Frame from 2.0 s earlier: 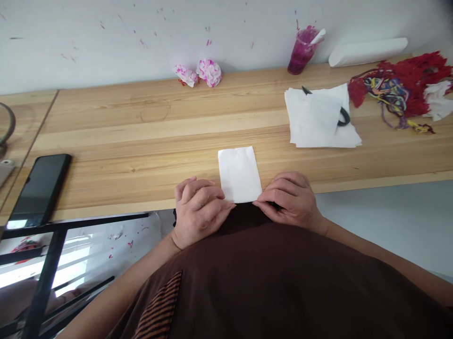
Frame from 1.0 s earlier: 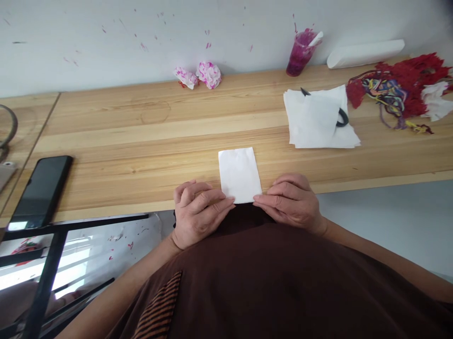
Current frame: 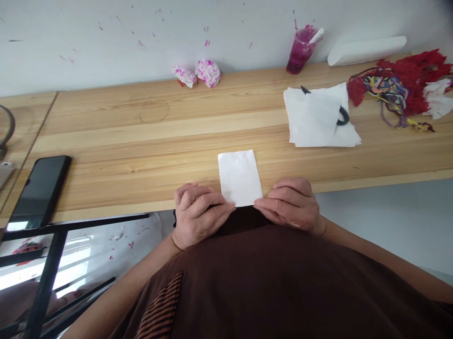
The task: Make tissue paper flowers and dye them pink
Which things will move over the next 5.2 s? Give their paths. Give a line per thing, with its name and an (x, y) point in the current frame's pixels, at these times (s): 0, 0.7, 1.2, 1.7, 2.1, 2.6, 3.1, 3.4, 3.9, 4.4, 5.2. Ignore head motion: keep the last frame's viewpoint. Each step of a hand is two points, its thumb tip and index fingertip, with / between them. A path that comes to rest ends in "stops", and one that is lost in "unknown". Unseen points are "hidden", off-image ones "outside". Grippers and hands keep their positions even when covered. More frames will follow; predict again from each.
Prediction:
white tissue paper: (239, 178) (240, 178) (240, 178) (240, 182) (240, 181) (240, 181) (241, 185) (241, 183) (241, 184) (241, 188) (243, 187)
left hand: (229, 205)/(233, 206) (231, 203)/(222, 208) (228, 202)/(234, 200) (229, 206)/(228, 205) (230, 203)/(224, 207) (227, 203)/(234, 202) (230, 206)/(227, 206) (230, 204)/(221, 208) (228, 203)/(234, 203) (231, 205)/(225, 207) (228, 203)/(233, 203)

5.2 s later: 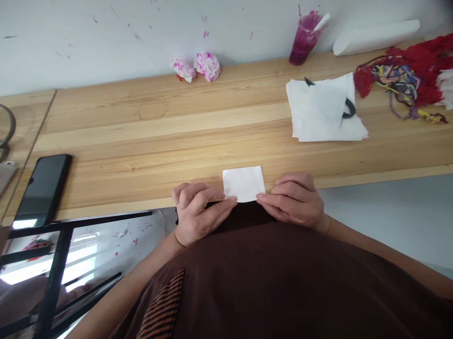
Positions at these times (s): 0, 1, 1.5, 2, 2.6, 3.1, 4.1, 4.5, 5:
white tissue paper: (244, 184) (243, 186) (244, 190) (245, 192) (244, 189) (245, 191) (245, 189) (245, 193) (247, 199)
left hand: (230, 200)/(235, 200) (231, 200)/(231, 201) (232, 203)/(233, 202) (232, 200)/(223, 206) (229, 200)/(235, 200) (229, 202)/(231, 200) (229, 199)/(236, 199) (230, 204)/(234, 202) (232, 202)/(226, 206)
right hand: (260, 196)/(261, 198) (260, 195)/(263, 197) (259, 197)/(262, 200) (261, 195)/(270, 201) (260, 196)/(261, 198) (261, 194)/(264, 199) (260, 195)/(259, 197) (259, 199)/(261, 201) (259, 197)/(269, 202)

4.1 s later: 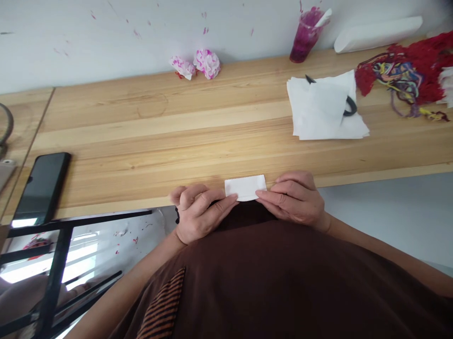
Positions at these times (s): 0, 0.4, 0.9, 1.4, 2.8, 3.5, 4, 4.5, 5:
white tissue paper: (246, 187) (245, 191) (247, 198) (246, 191) (246, 194) (246, 198) (246, 199) (226, 141) (207, 80)
left hand: (229, 198)/(236, 197) (230, 202)/(234, 201) (232, 201)/(226, 204) (228, 199)/(236, 197) (228, 201)/(235, 198) (232, 201)/(226, 204) (227, 201)/(233, 198) (212, 142)/(212, 142) (194, 86)/(195, 92)
right hand: (260, 194)/(259, 195) (259, 198)/(262, 200) (259, 196)/(269, 201) (260, 195)/(261, 197) (262, 194)/(261, 197) (262, 195)/(268, 199) (261, 196)/(260, 197) (241, 141)/(240, 146) (228, 77)/(230, 83)

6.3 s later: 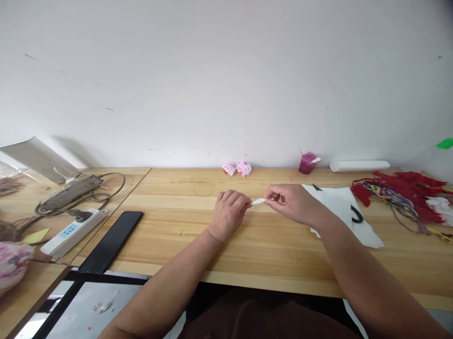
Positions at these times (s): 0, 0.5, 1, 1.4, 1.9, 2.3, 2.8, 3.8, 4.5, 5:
white tissue paper: (258, 202) (257, 207) (249, 198) (251, 199) (266, 198) (262, 200) stops
left hand: (250, 203)/(250, 203) (251, 207)/(250, 207) (241, 198)/(244, 194) (251, 202)/(250, 197) (260, 196)/(259, 197) (258, 201)/(258, 193) (261, 205)/(260, 199) (257, 201)/(257, 199) (257, 200)/(255, 191) (255, 199)/(257, 191)
right hand: (267, 201)/(269, 205) (266, 209)/(268, 213) (258, 199)/(260, 201) (263, 200)/(264, 202) (261, 207)/(262, 191) (263, 200)/(262, 199) (265, 200)/(265, 200) stops

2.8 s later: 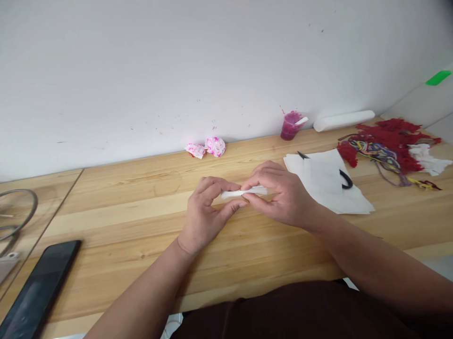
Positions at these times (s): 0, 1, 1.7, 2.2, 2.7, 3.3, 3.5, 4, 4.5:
left hand: (241, 199)/(238, 191) (235, 193)/(235, 191) (235, 193)/(231, 181) (233, 192)/(233, 180) (238, 195)/(236, 189) stops
right hand: (246, 193)/(245, 194) (246, 191)/(250, 193) (243, 197)/(243, 189) (243, 192)/(247, 191) (242, 193)/(245, 193) (243, 197)/(246, 190) (245, 196)/(250, 190) (243, 192)/(258, 187) (242, 192)/(244, 189)

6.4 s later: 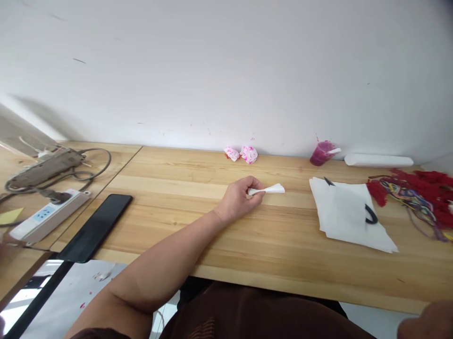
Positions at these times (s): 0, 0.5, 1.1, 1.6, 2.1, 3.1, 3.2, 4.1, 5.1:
white tissue paper: (266, 190) (265, 190) (264, 191) (260, 175) (258, 175) (259, 180) (257, 177) (256, 173) (261, 182)
small bundle of red yarn: (377, 192) (377, 192) (378, 186) (322, 175) (278, 191) (279, 203) (284, 198) (261, 203) (271, 213)
single red yarn strand: hidden hidden hidden hidden hidden hidden hidden (291, 197) (276, 195)
left hand: (261, 193)/(260, 192) (260, 193)/(259, 193) (261, 194)/(258, 193) (263, 179)/(255, 182) (260, 179)/(255, 182) (263, 182)/(256, 185) (261, 180)/(254, 183) (259, 177)/(252, 181) (260, 186)/(259, 188)

